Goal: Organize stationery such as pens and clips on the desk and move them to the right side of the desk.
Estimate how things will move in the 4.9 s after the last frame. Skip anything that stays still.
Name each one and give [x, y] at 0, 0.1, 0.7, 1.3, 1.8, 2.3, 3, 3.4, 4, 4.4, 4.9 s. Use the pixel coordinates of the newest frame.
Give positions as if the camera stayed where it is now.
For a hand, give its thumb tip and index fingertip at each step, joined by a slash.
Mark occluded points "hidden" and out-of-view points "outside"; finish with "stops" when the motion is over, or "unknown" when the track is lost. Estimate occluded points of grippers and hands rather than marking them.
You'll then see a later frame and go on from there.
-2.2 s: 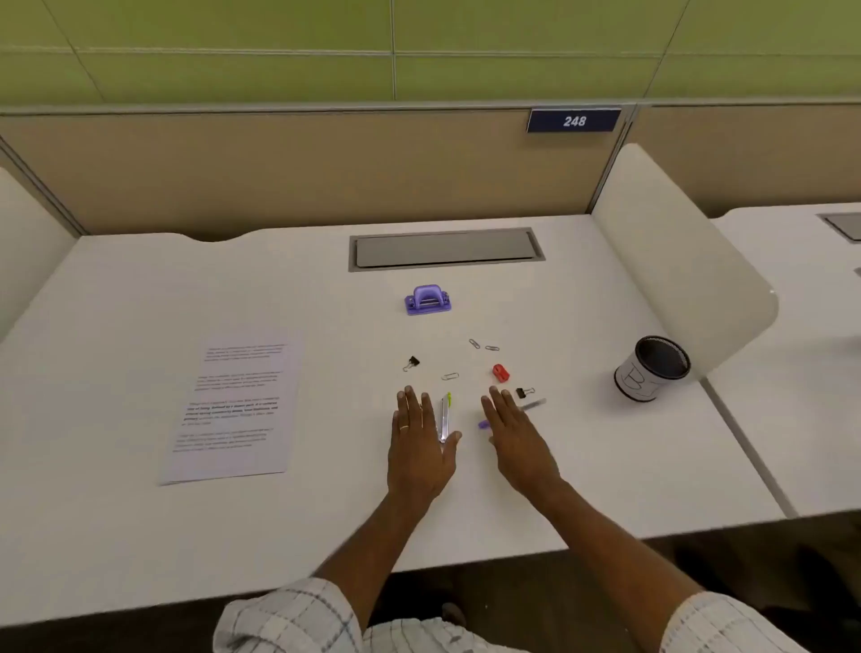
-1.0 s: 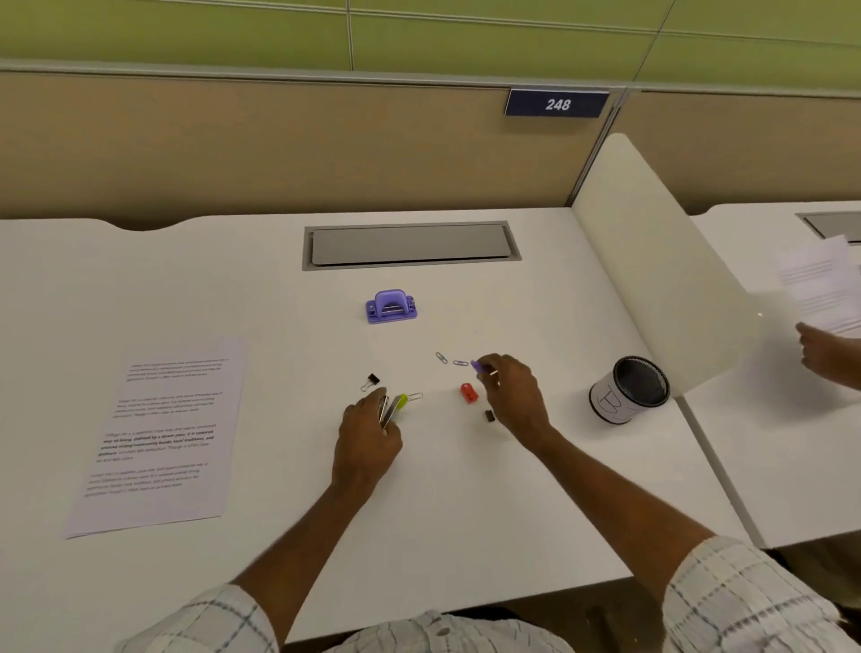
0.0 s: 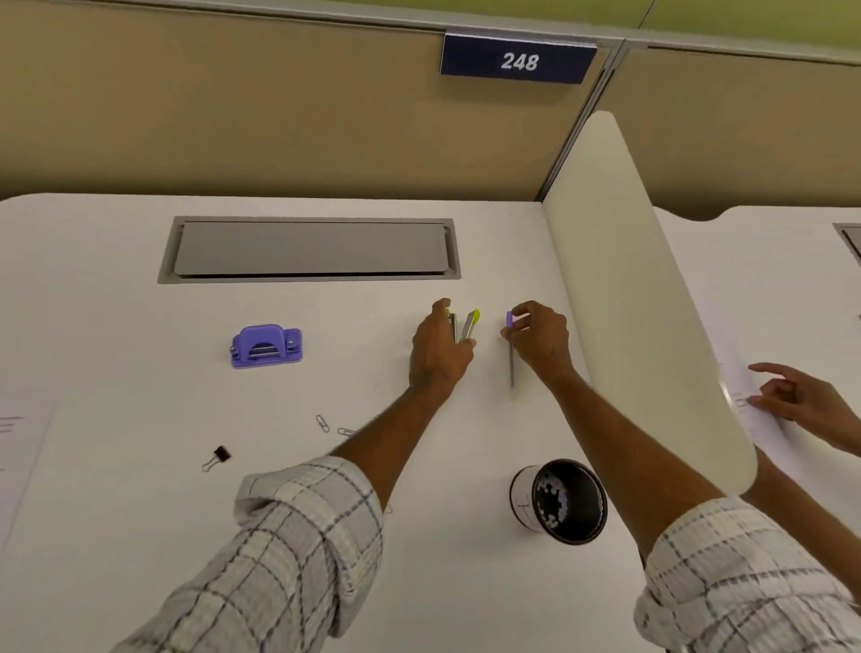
purple-capped pen: [511, 350] [511, 349] [510, 330] [507, 344] stops
small red sharpener: [347, 482] [347, 482] [347, 482] [347, 482] hidden hidden [416, 412] [484, 353] [490, 346] stops
black binder clip: [219, 456] [219, 456] [219, 456] [219, 456] [219, 456] [219, 469] [317, 414] [403, 360] [446, 340] stops
black binder clip: [375, 512] [375, 512] [375, 512] [375, 512] [375, 512] [375, 512] [375, 512] [375, 512] [375, 512] [375, 512] [367, 493]
left hand: [476, 340]/[445, 303] [482, 335]/[453, 298] [442, 344]/[437, 319] [291, 417]/[281, 377] [212, 475]/[209, 432] [206, 479]/[217, 463] [316, 425]/[320, 407] [406, 363]/[405, 350] [445, 347]/[443, 329] [398, 379]/[399, 353] [300, 459]/[306, 433]
right hand: [512, 361]/[522, 340] [508, 351]/[518, 332] [495, 330]/[508, 311] [349, 430]/[359, 398] [342, 503]/[347, 465] [334, 513]/[333, 476] [415, 423]/[414, 402] [480, 360]/[485, 349] [494, 351]/[495, 337] [439, 381]/[432, 356] [360, 521]/[368, 493]

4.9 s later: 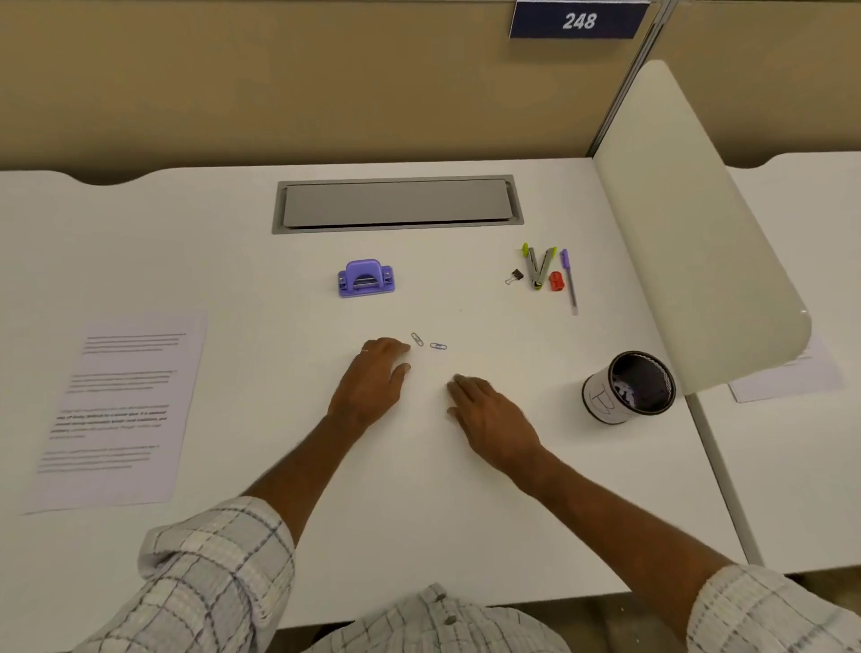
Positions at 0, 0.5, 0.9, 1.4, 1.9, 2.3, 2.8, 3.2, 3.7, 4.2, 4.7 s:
black binder clip: [460, 392] [453, 376] [448, 362] [458, 361] [469, 360] [477, 359] [512, 330] [576, 290] [578, 279] [581, 270] [581, 271]
paper clip: hidden [385, 388] [386, 379] [391, 360] [395, 342] hidden hidden hidden hidden [501, 264] [501, 264]
paper clip: [417, 338] [417, 338] [417, 338] [417, 338] [416, 342] hidden hidden hidden hidden [500, 260] [500, 260]
blue paper clip: [439, 346] [439, 346] [439, 346] [434, 346] [441, 348] [460, 343] hidden hidden hidden [575, 274] hidden
left hand: [403, 363]/[404, 347] [380, 387]/[388, 371] [377, 386]/[381, 367] [373, 367]/[389, 371] [413, 342]/[407, 340] [422, 342]/[418, 339] [418, 349]/[415, 353] [473, 298]/[477, 297] [500, 252]/[508, 248] [498, 236]/[505, 243] [488, 256]/[480, 249]
right hand: [457, 411]/[460, 392] [485, 435]/[464, 415] [451, 367]/[441, 356] [439, 346]/[442, 345] [450, 346]/[449, 350] [468, 346]/[459, 346] [507, 310]/[501, 321] [564, 279]/[560, 281] [594, 274]/[590, 272] [601, 275]/[585, 261] [562, 258]/[564, 262]

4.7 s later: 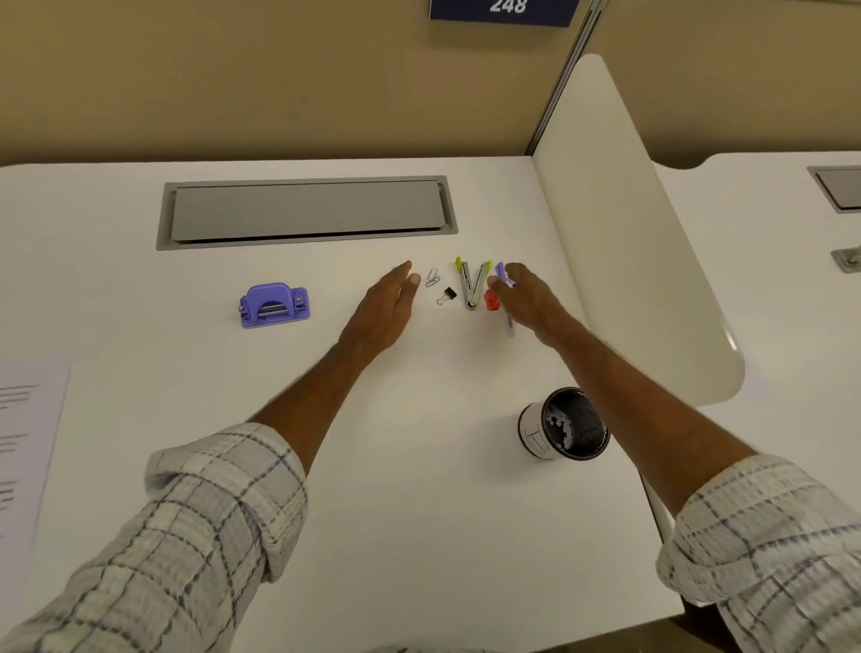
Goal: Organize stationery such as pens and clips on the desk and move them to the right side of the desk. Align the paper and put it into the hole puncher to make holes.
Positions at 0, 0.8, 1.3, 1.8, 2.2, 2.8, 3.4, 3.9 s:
stack of printed paper: [24, 471] [24, 471] [24, 471] [24, 471] [24, 471] [24, 471] [77, 448] [81, 444]
left hand: [413, 280]/[406, 267] [335, 366]/[311, 319] [198, 457]/[171, 403] outside outside outside outside outside
right hand: [495, 279]/[499, 281] [397, 346]/[431, 306] [268, 431]/[313, 378] [64, 517]/[117, 444] outside/[21, 457] outside outside outside

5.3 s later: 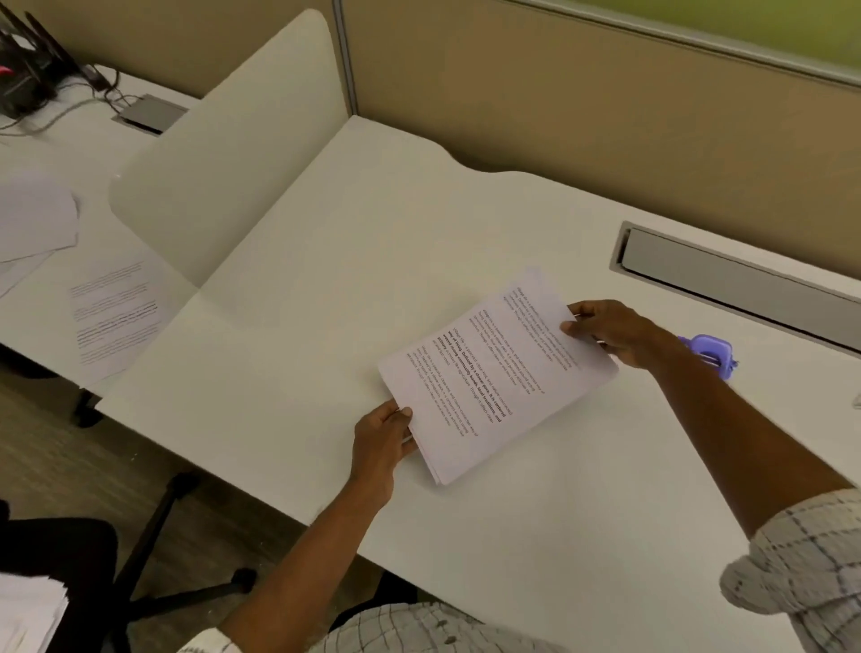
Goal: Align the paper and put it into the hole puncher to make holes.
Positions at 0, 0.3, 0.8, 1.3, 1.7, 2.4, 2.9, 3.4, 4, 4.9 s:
stack of printed paper: [495, 374] [534, 419] [626, 485] [678, 496] [705, 446] [702, 429] [699, 424] [699, 414] [722, 409] [698, 409]
left hand: [410, 414]/[415, 398] [434, 414]/[448, 407] [535, 442]/[531, 429] [584, 457]/[573, 440] [612, 411]/[598, 397] [616, 393]/[606, 385] [614, 388]/[602, 379] [614, 367]/[601, 359] [689, 415]/[683, 373] [701, 450]/[695, 412]
right hand: [563, 328]/[557, 323] [621, 405]/[618, 397] [719, 513]/[713, 500] [778, 502]/[770, 498] [802, 457]/[800, 458] [794, 446]/[785, 444] [791, 439]/[783, 436] [797, 425]/[791, 427] [802, 395]/[821, 372] [703, 381]/[705, 332]

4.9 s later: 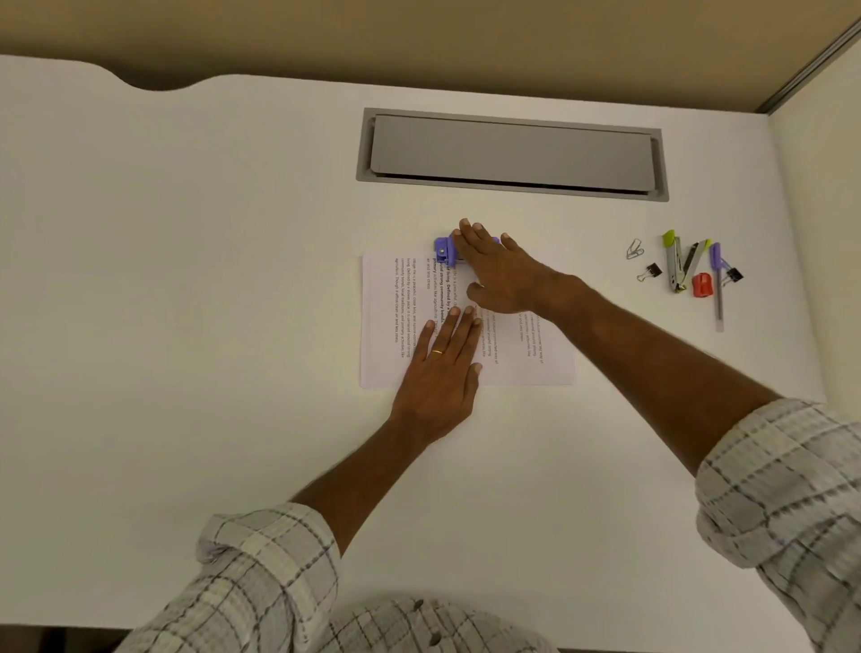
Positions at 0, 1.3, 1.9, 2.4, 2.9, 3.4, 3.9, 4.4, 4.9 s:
stack of printed paper: [465, 320] [469, 321] [468, 321] [474, 329] [465, 340] stops
purple hole punch: [457, 249] [461, 265] [461, 265] [461, 265] [461, 265] [461, 265] [461, 265] [439, 271] [452, 256]
left hand: [477, 363]/[470, 321] [411, 326]/[383, 292] [375, 297]/[346, 282] [374, 320]/[365, 300] [363, 315]/[357, 295] [413, 306]/[400, 272] [458, 355]/[434, 309] stops
right hand: [467, 287]/[458, 228] [557, 289]/[573, 275] [550, 287]/[553, 292] [554, 284]/[555, 290] [553, 300]/[545, 301] [549, 296]/[552, 285] [537, 283]/[554, 243] [451, 277]/[440, 249] [456, 271]/[455, 237]

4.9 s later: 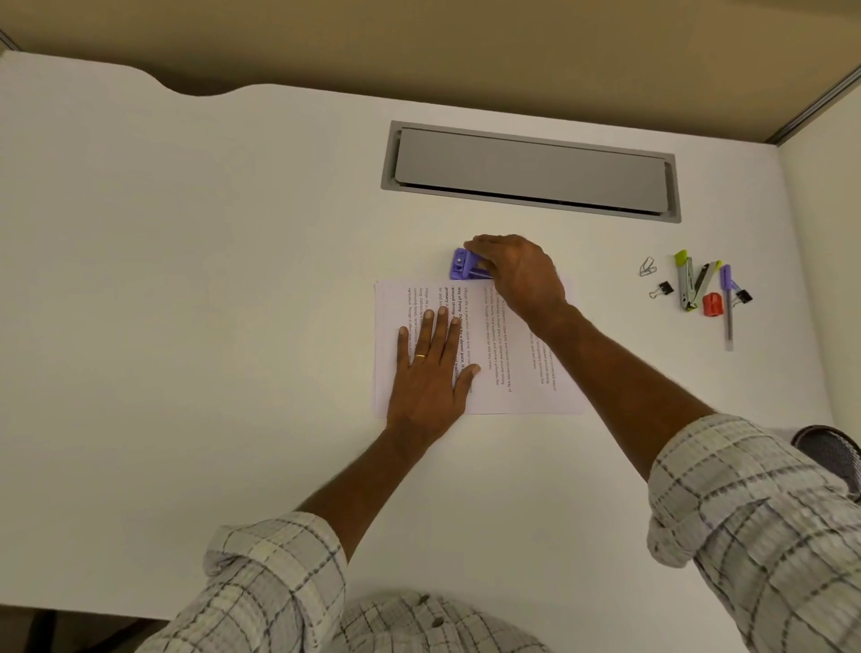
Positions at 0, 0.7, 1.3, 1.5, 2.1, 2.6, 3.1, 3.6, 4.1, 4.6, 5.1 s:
stack of printed paper: [480, 347] [477, 350] [486, 356] [492, 378] [550, 352] [551, 420] [544, 455] [524, 444] [331, 390] [185, 400] [165, 385]
left hand: [474, 365]/[450, 318] [441, 364]/[425, 321] [438, 353]/[423, 313] [455, 351]/[444, 307] [466, 321]/[472, 309] [438, 427]/[456, 389] [436, 471]/[456, 437] [445, 483]/[459, 459] [268, 415]/[273, 384] [109, 396]/[117, 375] [97, 373]/[81, 343]
right hand: [474, 279]/[475, 247] [551, 312]/[575, 302] [554, 365]/[556, 355] [565, 385]/[564, 372] [673, 368]/[656, 319] [635, 445]/[656, 401] [637, 493]/[634, 467] [570, 499]/[558, 480] [417, 429]/[408, 409] [241, 409]/[249, 395] [238, 406]/[262, 385]

